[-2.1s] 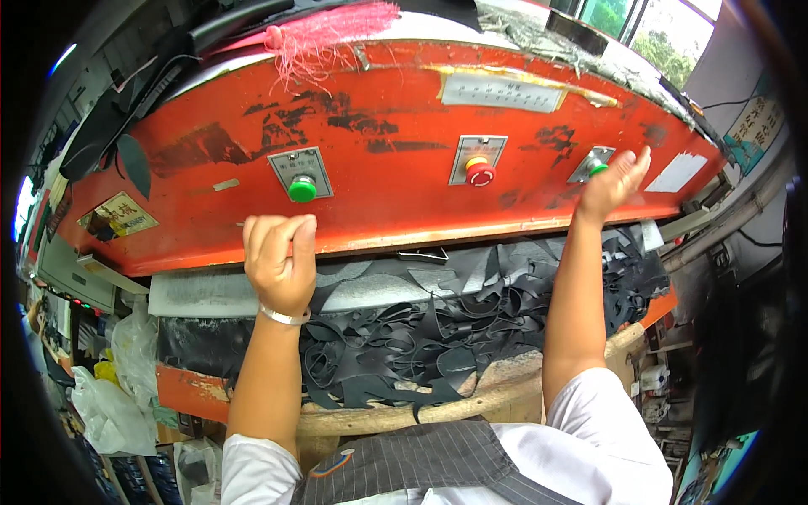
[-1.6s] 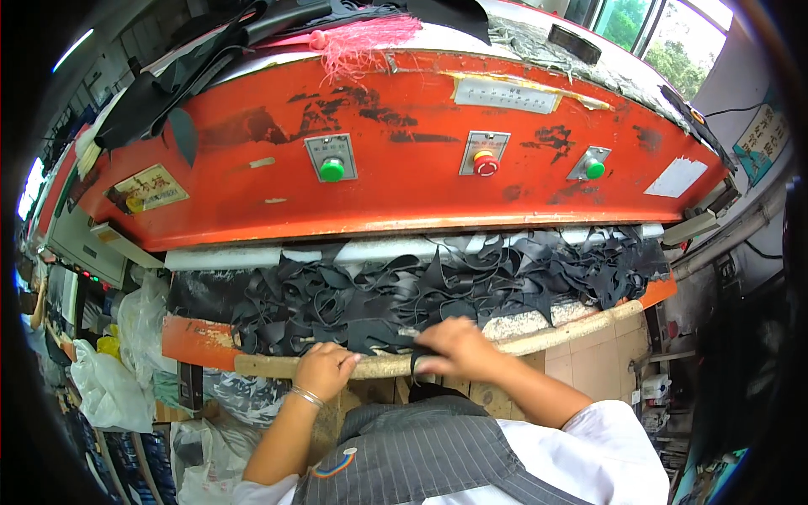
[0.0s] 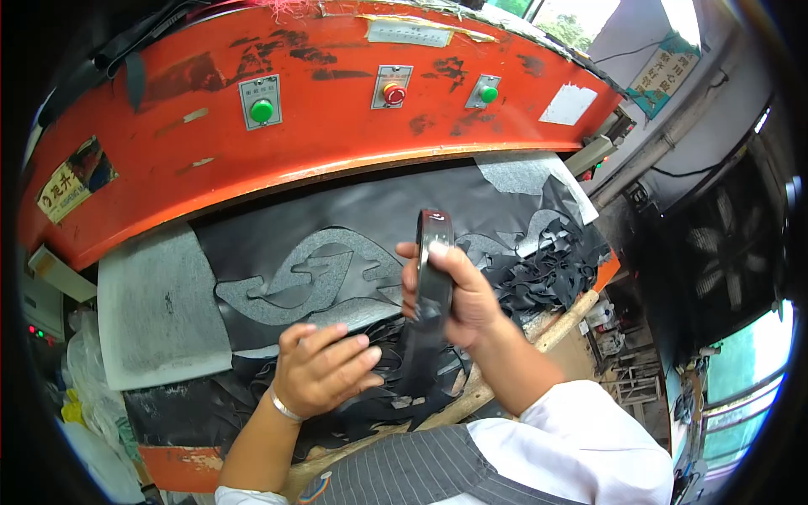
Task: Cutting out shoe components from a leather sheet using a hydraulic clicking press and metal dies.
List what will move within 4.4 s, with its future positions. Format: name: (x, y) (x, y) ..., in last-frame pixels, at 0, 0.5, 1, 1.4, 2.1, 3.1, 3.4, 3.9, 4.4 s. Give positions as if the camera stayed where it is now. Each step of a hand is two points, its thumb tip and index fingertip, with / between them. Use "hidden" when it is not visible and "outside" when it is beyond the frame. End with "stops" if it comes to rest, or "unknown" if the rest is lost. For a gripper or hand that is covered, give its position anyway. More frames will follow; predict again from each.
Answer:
large curved metal cutting die: (432, 284) (433, 224) (436, 231) (435, 227) (445, 244) (445, 244) (445, 244) (432, 234) (447, 189)
sliding press table with white board and wooden handle: (366, 316) (366, 316) (366, 316) (366, 316) (366, 316) (403, 308) (397, 312) (414, 311) (414, 311)
left hand: (368, 374)/(365, 348) (433, 283)/(413, 265) (435, 282)/(421, 275) (435, 279)/(423, 276) (401, 272)/(386, 264) (492, 392)/(485, 394) (497, 395)/(489, 397) (456, 308)/(437, 282) (431, 254)/(414, 234)
right hand: (433, 252)/(403, 251) (449, 257)/(438, 231) (460, 260)/(453, 225) (460, 255)/(466, 235) (489, 241)/(495, 202) (515, 385)/(510, 371) (513, 329)/(506, 326) (413, 246)/(408, 243) (484, 171)/(487, 170)

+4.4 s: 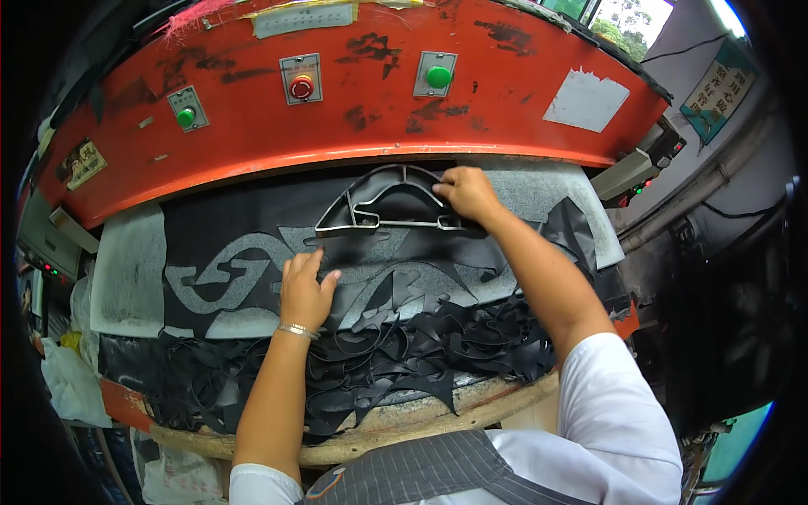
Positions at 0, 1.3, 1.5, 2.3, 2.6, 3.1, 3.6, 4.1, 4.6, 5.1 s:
large curved metal cutting die: (394, 205) (397, 210) (395, 213) hidden hidden hidden (393, 214) (407, 272) (460, 246) (479, 220)
sliding press table with white board and wooden handle: (366, 316) (366, 316) (366, 316) (366, 316) (366, 316) (395, 328) (417, 304) (456, 290) stops
left hand: (336, 276)/(321, 251) (319, 242)/(316, 235) (318, 245)/(313, 238) (142, 203)/(148, 217) (306, 385)/(304, 388) (395, 428)/(383, 429) (379, 428)/(364, 427) (263, 400)/(280, 371) (415, 280)/(465, 274) (458, 232)/(452, 229)
right hand: (434, 187)/(443, 186) (450, 239)/(450, 198) (449, 240)/(449, 201) (468, 152)/(486, 151) (418, 377)/(425, 350) (428, 431)/(427, 422) (430, 264)/(425, 210) (445, 272)/(440, 242) (521, 352)/(511, 283) (528, 258)/(515, 229)

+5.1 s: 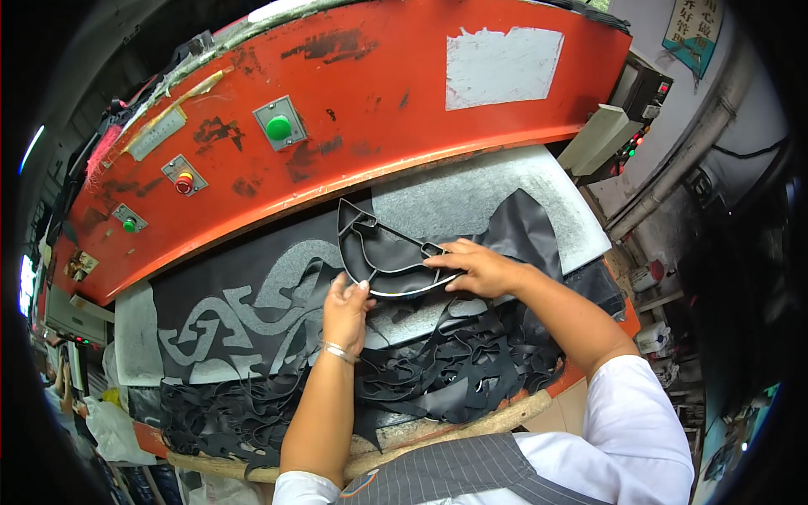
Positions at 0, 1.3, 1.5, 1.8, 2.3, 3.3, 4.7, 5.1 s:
large curved metal cutting die: (389, 256) (375, 235) (372, 231) (371, 229) (376, 244) (392, 248) (334, 445) outside
left hand: (357, 278)/(362, 271) (335, 226)/(334, 215) (335, 225)/(332, 212) (340, 292)/(332, 272) (350, 342)/(346, 328) (379, 294)/(373, 284) (307, 494)/(345, 469) outside
right hand: (449, 291)/(425, 263) (409, 274)/(398, 242) (409, 270)/(398, 238) (395, 277)/(393, 224) (417, 284)/(394, 239) (446, 277)/(422, 225) (414, 481)/(357, 476) outside

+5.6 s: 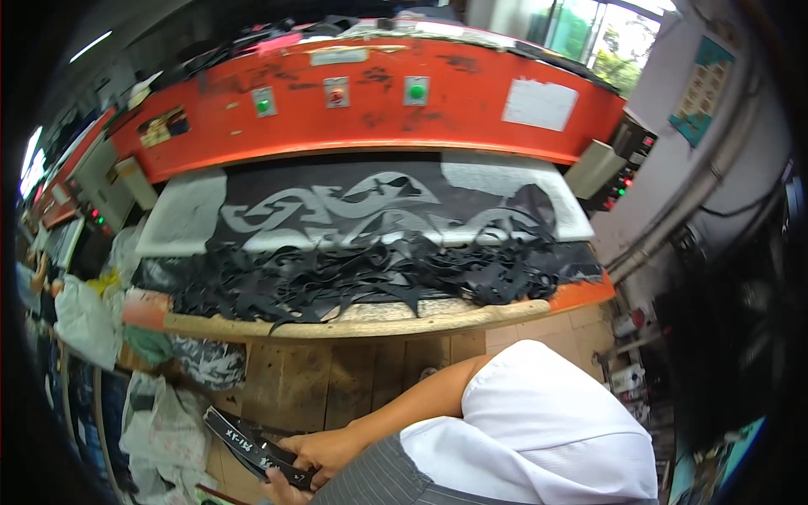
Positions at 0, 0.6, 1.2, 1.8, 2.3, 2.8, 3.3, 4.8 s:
large curved metal cutting die: (252, 448) (266, 456) (418, 351) (353, 304) (401, 218) stops
medium T-shaped metal cutting die: hidden hidden hidden (394, 19) (394, 19) (394, 19) (394, 19) (502, 172)
curved black cut leather pieces: hidden (254, 471) outside hidden hidden hidden hidden hidden
left hand: (263, 461)/(275, 438) (266, 477)/(262, 470) outside (244, 406)/(240, 401) (334, 317)/(330, 310) (349, 305)/(341, 298) (266, 284)/(254, 265) (463, 249)/(461, 237)
right hand: (326, 490)/(303, 481) (313, 474)/(302, 469) (417, 319)/(422, 323) (371, 332)/(369, 313) (447, 188)/(445, 178) (441, 157)/(439, 150) (388, 42)/(394, 37) (508, 198)/(513, 194)

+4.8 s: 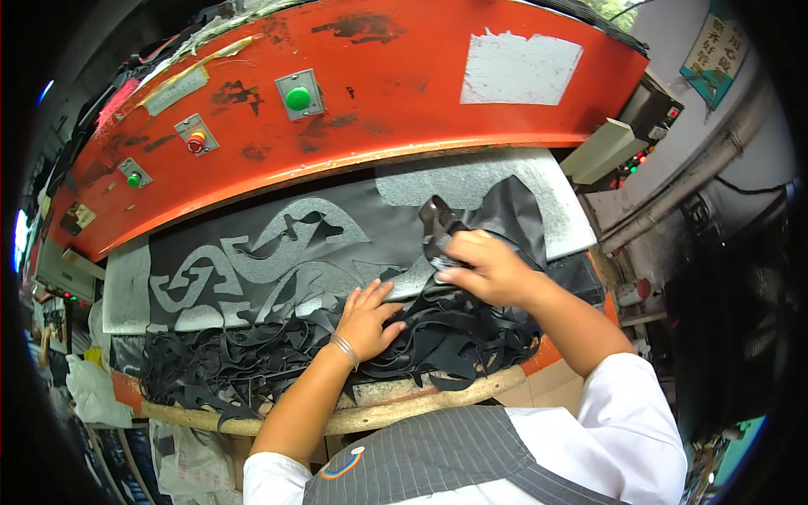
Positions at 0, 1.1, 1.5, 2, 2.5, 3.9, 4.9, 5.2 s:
medium T-shaped metal cutting die: (441, 227) (405, 228) (400, 237) hidden hidden (513, 199) (527, 205) (530, 205)
sliding press table with white board and wooden handle: (347, 309) (347, 309) (347, 309) (347, 309) (361, 310) stops
left hand: (400, 327)/(399, 306) (398, 278)/(391, 267) (257, 255)/(242, 242) (166, 321)/(159, 302) (405, 409)/(395, 396) (544, 284)/(541, 266) (494, 234)/(493, 226) (493, 234)/(493, 228)
right hand: (446, 282)/(458, 269) (430, 239)/(433, 206) (426, 240)/(442, 205) (334, 330)/(353, 310) (424, 407)/(420, 389) (498, 227)/(508, 183) (518, 247)/(537, 224) (521, 246)/(537, 224)

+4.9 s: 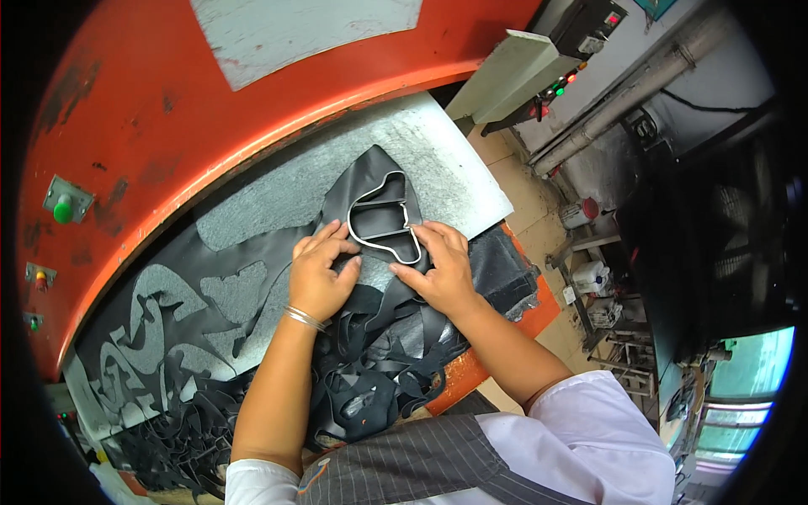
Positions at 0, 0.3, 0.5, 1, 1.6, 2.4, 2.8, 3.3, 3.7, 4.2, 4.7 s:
medium T-shaped metal cutting die: (384, 220) (388, 220) (391, 225) (367, 322) (390, 285) (411, 253) (418, 201) (169, 54) hidden hidden hidden
small metal cutting die: hidden hidden hidden hidden hidden hidden hidden hidden hidden (70, 208) (292, 161)
sliding press table with white board and wooden handle: (284, 341) (284, 341) (284, 341) (284, 341) (284, 341) (263, 353) (231, 360) (275, 324) stops
left hand: (356, 263)/(352, 251) (355, 262)/(352, 253) (359, 262)/(356, 253) (114, 390)/(104, 383) (128, 443)/(121, 432) (351, 471)/(343, 473) (354, 476)/(348, 477) (210, 491)/(208, 490) (172, 461)/(152, 453) (170, 457)/(158, 449) (167, 470)/(155, 470)
right hand: (396, 268)/(416, 228) (400, 266)/(416, 231) (402, 266)/(421, 233) (308, 391)/(312, 343) (216, 446)/(214, 420) (382, 300)/(419, 250) (400, 227)/(432, 189) unknown

